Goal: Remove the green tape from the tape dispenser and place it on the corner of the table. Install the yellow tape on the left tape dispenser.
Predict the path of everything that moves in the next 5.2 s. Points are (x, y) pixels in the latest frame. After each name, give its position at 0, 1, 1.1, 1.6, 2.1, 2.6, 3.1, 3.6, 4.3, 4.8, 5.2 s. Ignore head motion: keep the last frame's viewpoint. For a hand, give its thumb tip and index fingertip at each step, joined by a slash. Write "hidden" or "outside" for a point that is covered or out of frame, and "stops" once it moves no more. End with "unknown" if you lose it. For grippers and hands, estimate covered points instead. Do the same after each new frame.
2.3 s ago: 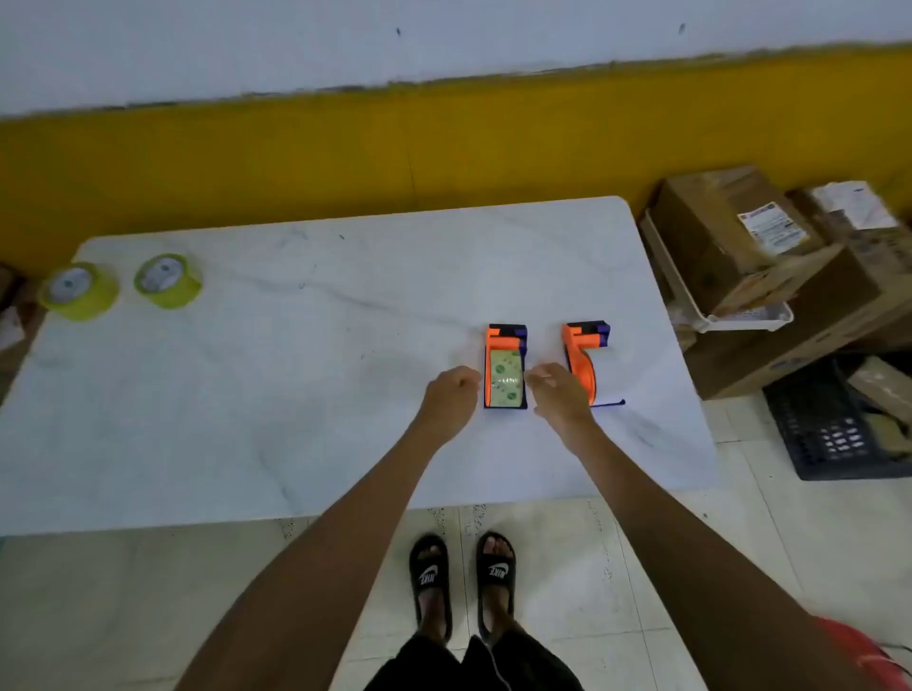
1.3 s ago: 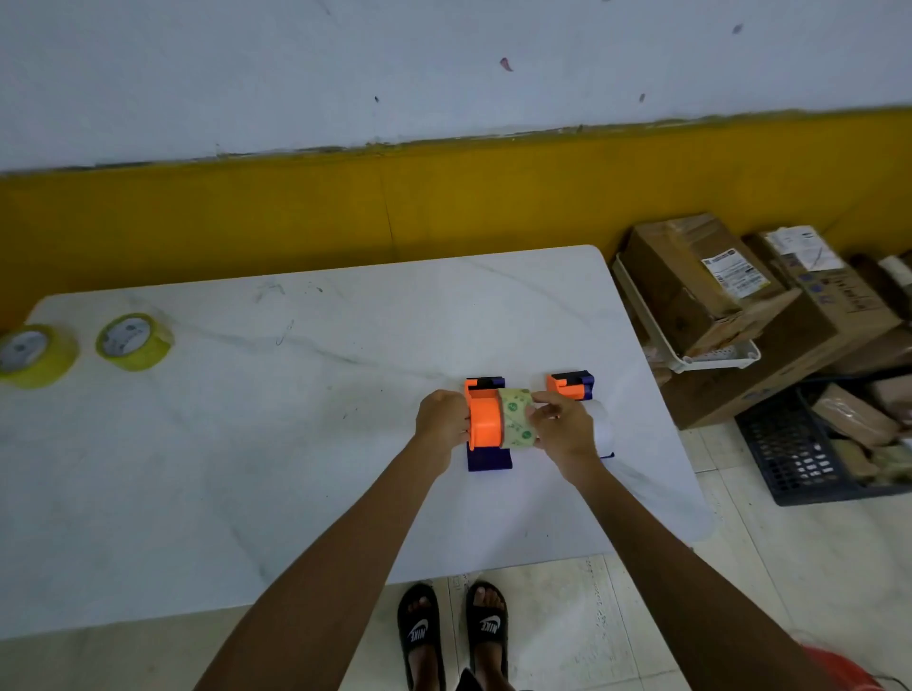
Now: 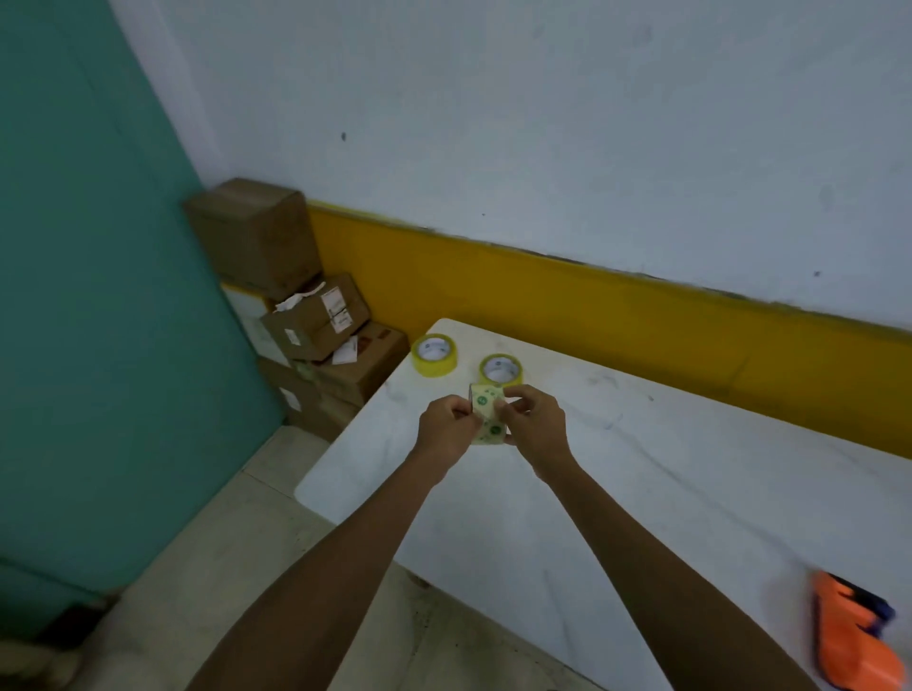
green patterned tape roll: (487, 413) (478, 396) (476, 396) (477, 406) stops
yellow tape roll: (500, 372) (500, 372) (500, 372) (504, 374) (579, 353) (758, 461) outside outside outside outside outside
orange and blue tape dispenser: (855, 634) (855, 634) (855, 634) (855, 634) (855, 634) (855, 634) (855, 634) (855, 634) (855, 634) (855, 634) (886, 645)
left hand: (477, 417)/(479, 416) (476, 392)/(472, 398) (473, 398)/(470, 404) (477, 419)/(473, 417) (560, 375)/(569, 367) (746, 470)/(758, 466) outside outside outside (859, 654)/(891, 676) (905, 644)/outside
right hand: (497, 402)/(499, 398) (504, 389)/(505, 391) (510, 382)/(517, 385) (507, 373)/(521, 380) (581, 361)/(597, 368) (798, 454)/(812, 461) outside outside outside outside outside

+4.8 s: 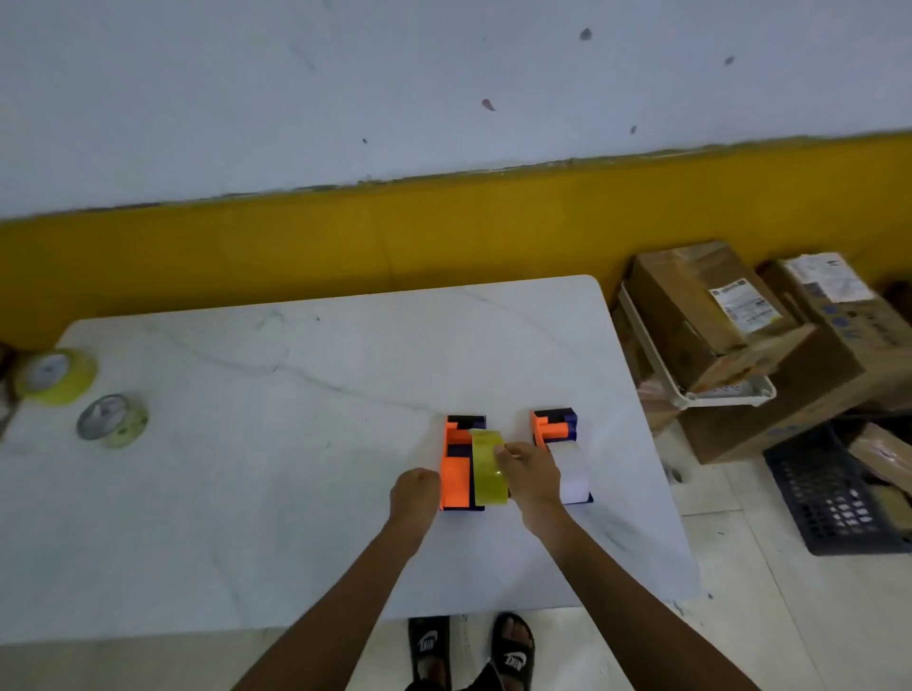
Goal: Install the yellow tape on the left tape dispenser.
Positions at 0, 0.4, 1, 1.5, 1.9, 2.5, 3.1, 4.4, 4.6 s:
yellow tape roll: (489, 467) (474, 467) (459, 480) (459, 477) (460, 477) (456, 460) (445, 445) (417, 445) (410, 448)
orange and blue tape dispenser: (460, 463) (466, 460) (463, 463) (463, 464) (463, 464) (462, 454) (457, 442) (432, 439) (425, 439)
left hand: (428, 487)/(437, 497) (445, 465)/(456, 466) (443, 476)/(451, 479) (447, 464)/(436, 490) (448, 459)/(438, 485) (473, 471)/(433, 467) (460, 463)/(423, 449) (400, 478)/(398, 412) (412, 482)/(397, 406)
right hand: (499, 446)/(493, 458) (485, 446)/(479, 461) (470, 454)/(474, 434) (460, 439)/(465, 446) (453, 440)/(476, 448) (469, 424)/(478, 418) (474, 417)/(480, 420) (511, 401)/(508, 393) (513, 403)/(511, 397)

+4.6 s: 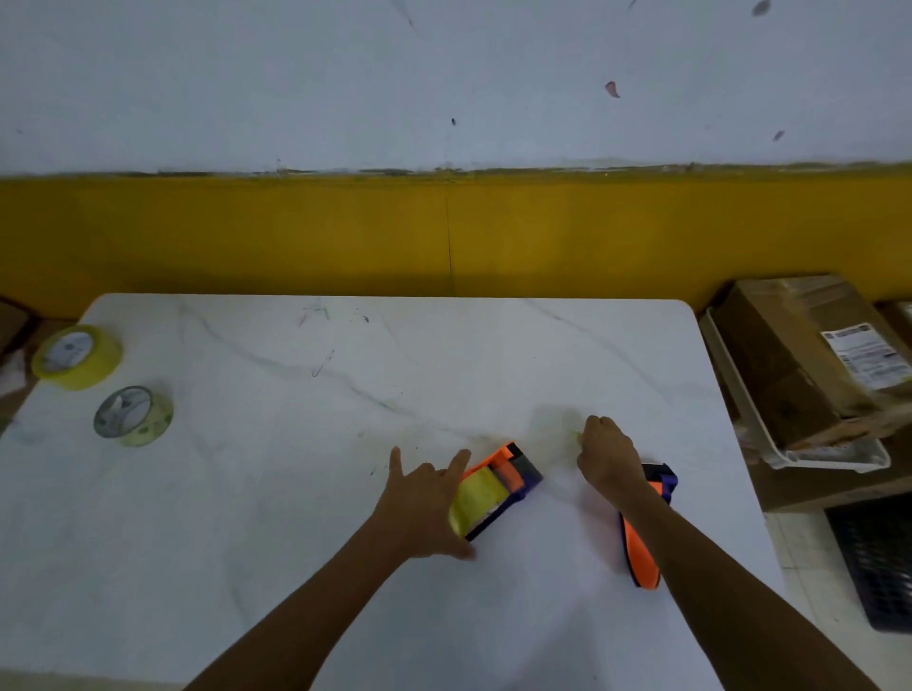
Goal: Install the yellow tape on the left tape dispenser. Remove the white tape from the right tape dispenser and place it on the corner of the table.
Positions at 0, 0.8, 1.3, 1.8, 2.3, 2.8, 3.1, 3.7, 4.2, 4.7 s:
yellow tape roll: (477, 499) (465, 504) (477, 473) (509, 358) (515, 473) (517, 477) (527, 481) (506, 493) stops
orange and blue tape dispenser: (493, 487) (488, 501) (516, 463) (547, 331) (512, 460) (513, 460) (521, 460) (502, 470) stops
orange and blue tape dispenser: (647, 526) (647, 526) (647, 526) (647, 526) (647, 526) (647, 526) (647, 526) (678, 538) (684, 543) (691, 562)
left hand: (481, 546)/(464, 444) (448, 543)/(453, 490) (459, 501)/(459, 473) (540, 394)/(502, 334) (550, 472)/(512, 475) (559, 507)/(498, 477) (551, 478)/(511, 437) (647, 548)/(658, 569) (654, 550)/(663, 559) (672, 525)/(658, 519)
right hand: (596, 450)/(591, 441) (604, 431)/(601, 423) (556, 455)/(556, 466) (544, 357)/(529, 336) (544, 485)/(505, 476) (570, 518)/(543, 552) (686, 482)/(670, 501) (669, 528)/(709, 572) (671, 524)/(708, 568) (678, 510)/(695, 541)

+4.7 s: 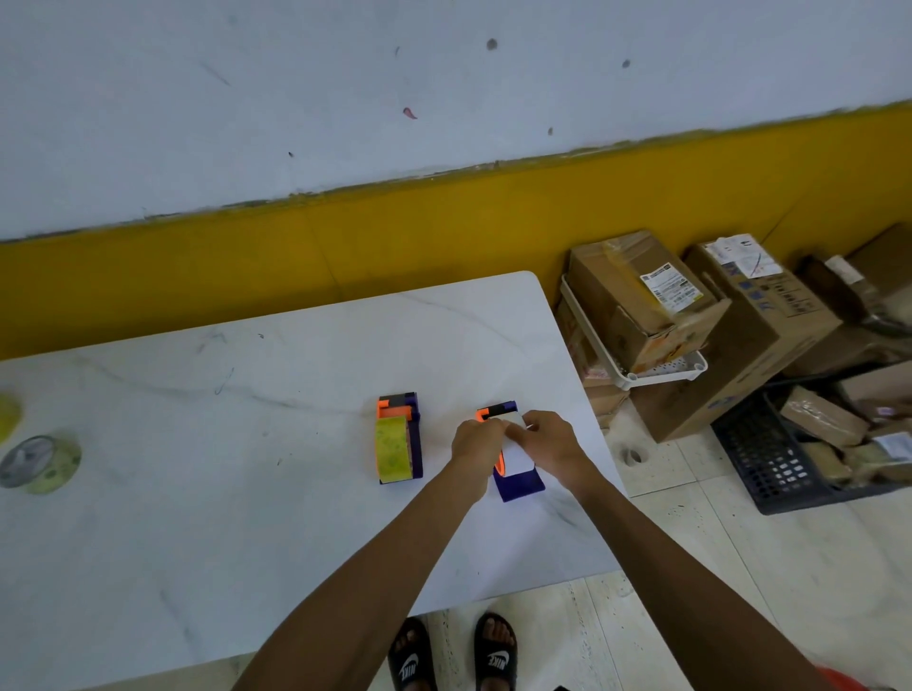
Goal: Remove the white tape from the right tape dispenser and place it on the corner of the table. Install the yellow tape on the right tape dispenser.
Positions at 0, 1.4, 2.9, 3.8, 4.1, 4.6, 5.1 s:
yellow tape roll: (7, 417) (7, 417) (7, 417) (7, 417) outside (0, 389) (104, 426)
white tape roll: (516, 445) (343, 425) outside outside outside stops
left hand: (499, 431)/(495, 432) (319, 435)/(329, 436) outside outside outside outside outside
right hand: (506, 421)/(520, 440) (339, 410)/(358, 427) outside outside outside outside outside

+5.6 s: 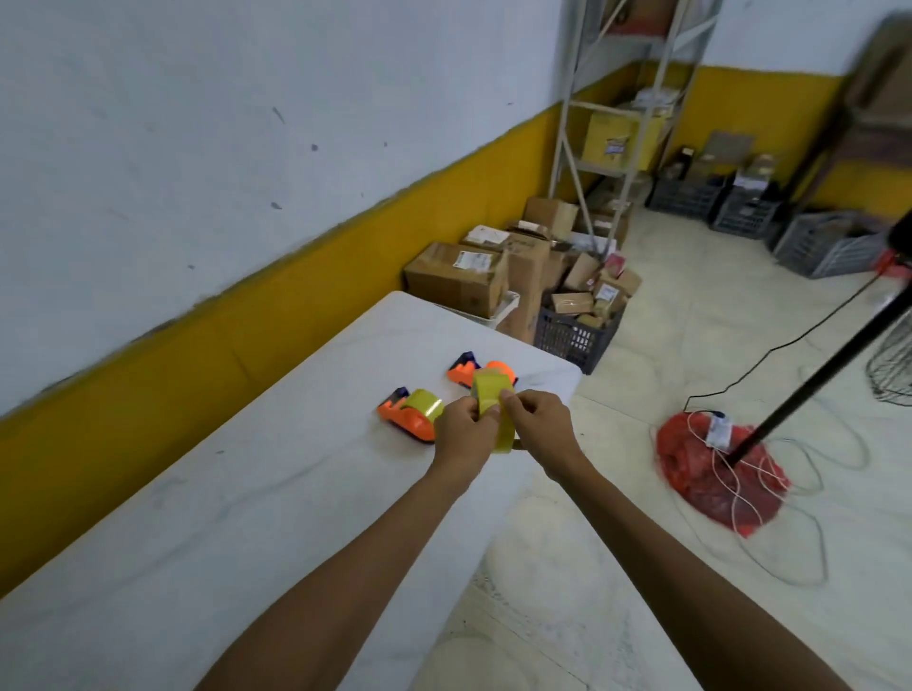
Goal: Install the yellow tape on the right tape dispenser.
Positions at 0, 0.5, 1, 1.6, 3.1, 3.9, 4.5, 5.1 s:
yellow tape roll: (493, 409) (533, 356) (522, 328) (496, 355) (489, 372) (489, 393) (464, 385) (429, 290)
orange and blue tape dispenser: (480, 373) (480, 373) (480, 373) (482, 371) (481, 367) (481, 379) (471, 375) (448, 276)
left hand: (494, 406)/(496, 426) (536, 348)/(540, 359) (528, 322)/(529, 325) (488, 366)/(484, 370) (474, 355)/(488, 366) (492, 357)/(477, 388) (478, 385)/(458, 374) (450, 281)/(431, 273)
right hand: (503, 388)/(508, 423) (542, 338)/(546, 364) (527, 312)/(536, 332) (499, 335)/(519, 343) (463, 357)/(469, 360) (446, 330)/(448, 329) (465, 315)/(469, 317) (453, 264)/(436, 283)

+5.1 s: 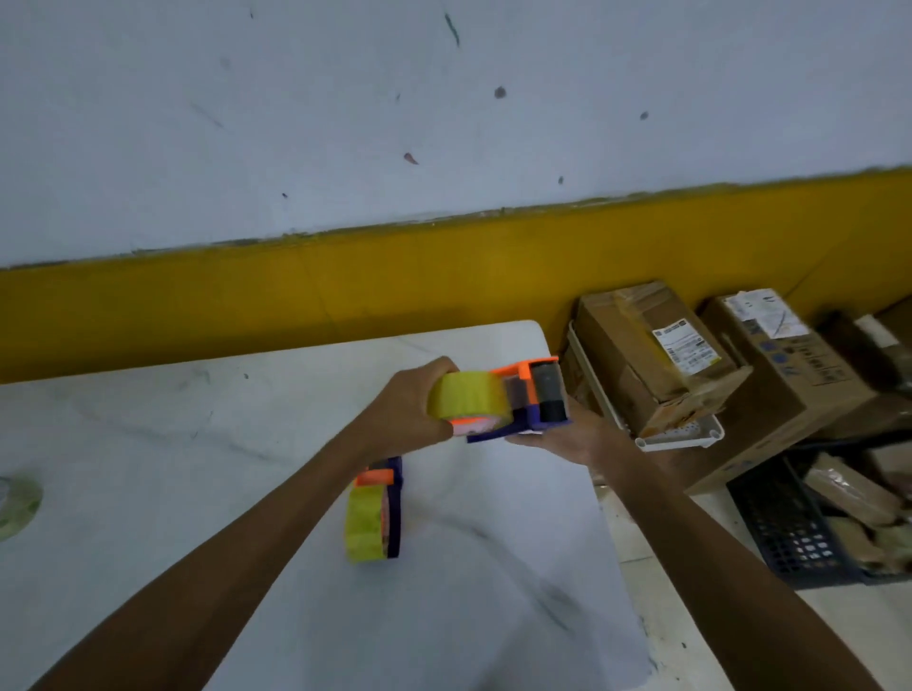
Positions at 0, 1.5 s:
yellow tape roll: (469, 400) (466, 523)
orange and blue tape dispenser: (513, 400) (466, 508)
left hand: (468, 428)/(461, 392) (465, 489)/(449, 505)
right hand: (521, 396)/(500, 392) (539, 502)/(526, 505)

